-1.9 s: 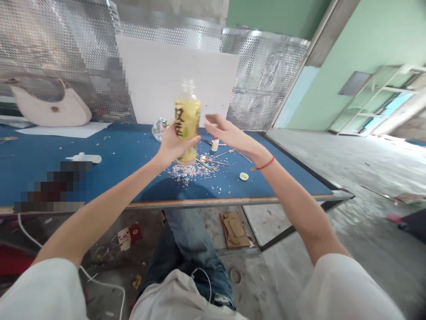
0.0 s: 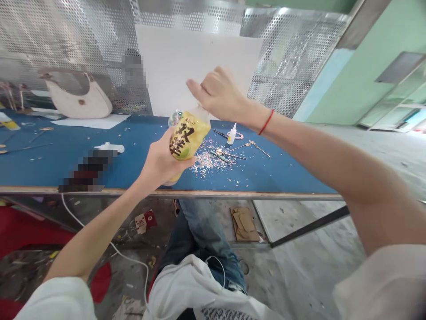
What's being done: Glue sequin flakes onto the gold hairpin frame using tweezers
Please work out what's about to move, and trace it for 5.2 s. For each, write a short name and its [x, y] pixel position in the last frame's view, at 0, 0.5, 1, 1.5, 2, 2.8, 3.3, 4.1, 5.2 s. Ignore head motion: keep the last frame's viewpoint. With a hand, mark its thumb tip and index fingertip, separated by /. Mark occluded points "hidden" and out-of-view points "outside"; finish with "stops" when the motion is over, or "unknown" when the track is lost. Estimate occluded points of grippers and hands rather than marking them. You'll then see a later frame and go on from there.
yellow drink bottle: [185, 144] [184, 158] [183, 155] [183, 135] [168, 125] [152, 114] stops
gold hairpin with ornate head: [220, 151] [220, 151] [220, 151] [220, 151] [220, 151] [221, 150] [227, 135] [199, 134] [183, 133]
left hand: [193, 160]/[185, 137] [197, 169]/[191, 157] [194, 167]/[188, 150] [193, 148]/[180, 129] unknown
right hand: [182, 89]/[208, 100] [194, 97]/[210, 106] [194, 108]/[209, 122] [186, 79]/[201, 106] [226, 137]/[234, 144] [236, 150]/[237, 154] [236, 142]/[238, 148] [214, 141]/[216, 145] [217, 155]/[221, 158]

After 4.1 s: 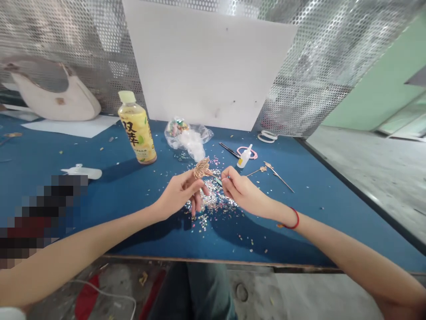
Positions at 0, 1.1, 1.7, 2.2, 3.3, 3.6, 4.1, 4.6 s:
gold hairpin with ornate head: [201, 168] [180, 159] [183, 157] [189, 169] [190, 168] [190, 169] [192, 169] [194, 171]
mint green picker pen: [219, 182] [221, 184] [247, 166] [238, 171] [223, 161] [214, 175] [220, 186] [220, 186]
small white glue bottle with yellow label: [245, 157] [245, 157] [245, 157] [245, 157] [245, 157] [245, 157] [245, 157] [238, 152]
left hand: [207, 179]/[208, 182] [179, 153]/[176, 162] [184, 156]/[190, 162] [191, 165]/[196, 176] [197, 176]/[199, 172] [199, 179]/[200, 174] [199, 178]/[201, 174] [195, 171]/[190, 182]
right hand: [222, 179]/[224, 184] [224, 188]/[229, 191] [239, 156]/[239, 171] [227, 172]/[225, 172] [222, 160]/[226, 166] [221, 173]/[234, 176] [238, 151]/[251, 136] [230, 157]/[232, 153]

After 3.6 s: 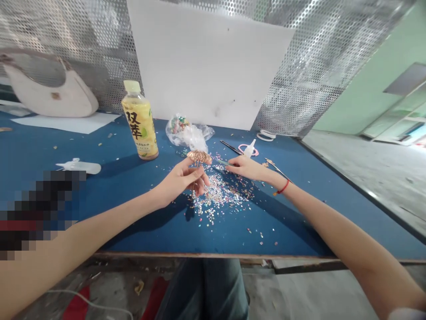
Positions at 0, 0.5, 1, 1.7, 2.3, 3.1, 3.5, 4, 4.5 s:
gold hairpin with ornate head: [199, 159] [201, 159] [201, 162] [212, 184] stops
mint green picker pen: [224, 164] [233, 173] stops
small white glue bottle with yellow label: [250, 149] [250, 149] [243, 147] [226, 158] [226, 165] [227, 169] [228, 169] [232, 167] [228, 164]
left hand: [207, 169]/[207, 166] [207, 169]/[208, 166] [203, 162]/[197, 174] [211, 183]/[205, 197] [214, 188]/[207, 200] [215, 187]/[210, 201] [214, 187]/[211, 202] [211, 187]/[210, 201] [214, 191]/[208, 203]
right hand: [226, 168]/[239, 170] [242, 145]/[255, 130] [234, 152]/[236, 149] [230, 157]/[224, 157] [226, 156]/[226, 161] [226, 171]/[230, 166] [229, 171]/[235, 167] [231, 175]/[232, 168] [229, 157]/[228, 162]

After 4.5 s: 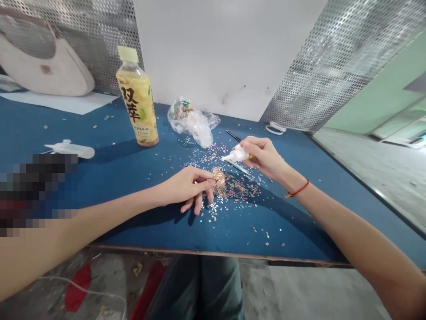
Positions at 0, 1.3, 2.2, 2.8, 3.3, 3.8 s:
gold hairpin with ornate head: [218, 178] [213, 185] [215, 182] [213, 181] [214, 183] [219, 179]
small white glue bottle with yellow label: [238, 155] [227, 167] [228, 159] [226, 158] [233, 159] [239, 151]
left hand: [218, 184]/[211, 197] [212, 171]/[199, 185] [216, 156]/[208, 176] [211, 152]/[208, 170] [214, 156]/[209, 174] [221, 166]/[227, 173]
right hand: [238, 147]/[236, 153] [225, 152]/[229, 166] [236, 151]/[225, 152] [230, 146]/[225, 153] [230, 148]/[231, 157] [238, 139]/[238, 148]

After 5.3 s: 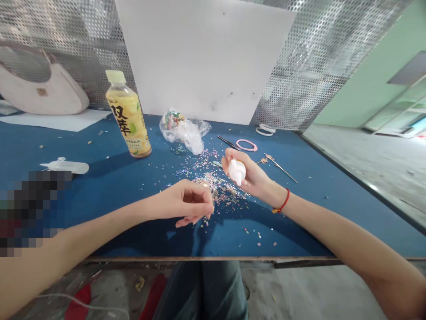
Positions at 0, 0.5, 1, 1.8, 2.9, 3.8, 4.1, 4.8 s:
gold hairpin with ornate head: [206, 185] [213, 194] [205, 197] stops
small white glue bottle with yellow label: [236, 171] [231, 173] [217, 164] [214, 156] [212, 159] [214, 157] [215, 160] [217, 163]
left hand: [218, 214]/[205, 220] [217, 193]/[218, 201] [214, 189]/[213, 197] [229, 170]/[224, 160] [214, 169]/[218, 163] [215, 162]/[219, 167] [213, 160]/[220, 169] [218, 167]/[222, 169]
right hand: [228, 151]/[233, 162] [222, 153]/[226, 166] [220, 155]/[216, 160] [206, 165]/[207, 162] [203, 166]/[211, 168] [222, 149]/[208, 149] [221, 158]/[211, 149] [219, 158]/[216, 156]

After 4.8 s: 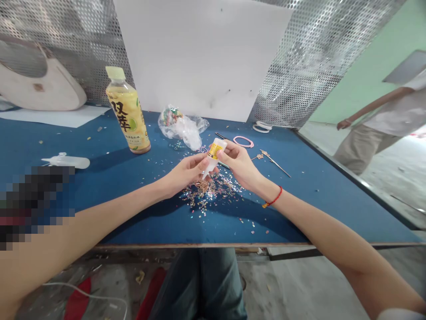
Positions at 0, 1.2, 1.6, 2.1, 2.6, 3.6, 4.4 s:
left hand: [214, 160]/[218, 163] [209, 160]/[215, 170] [208, 159]/[214, 170] [204, 152]/[210, 161] [219, 171]/[219, 151] [224, 166]/[216, 151] [222, 166]/[214, 152]
right hand: [215, 152]/[212, 151] [214, 157]/[203, 153] [214, 158]/[202, 152] [214, 157]/[210, 145] [205, 168]/[205, 159] [200, 164]/[200, 160] [201, 163]/[201, 159]

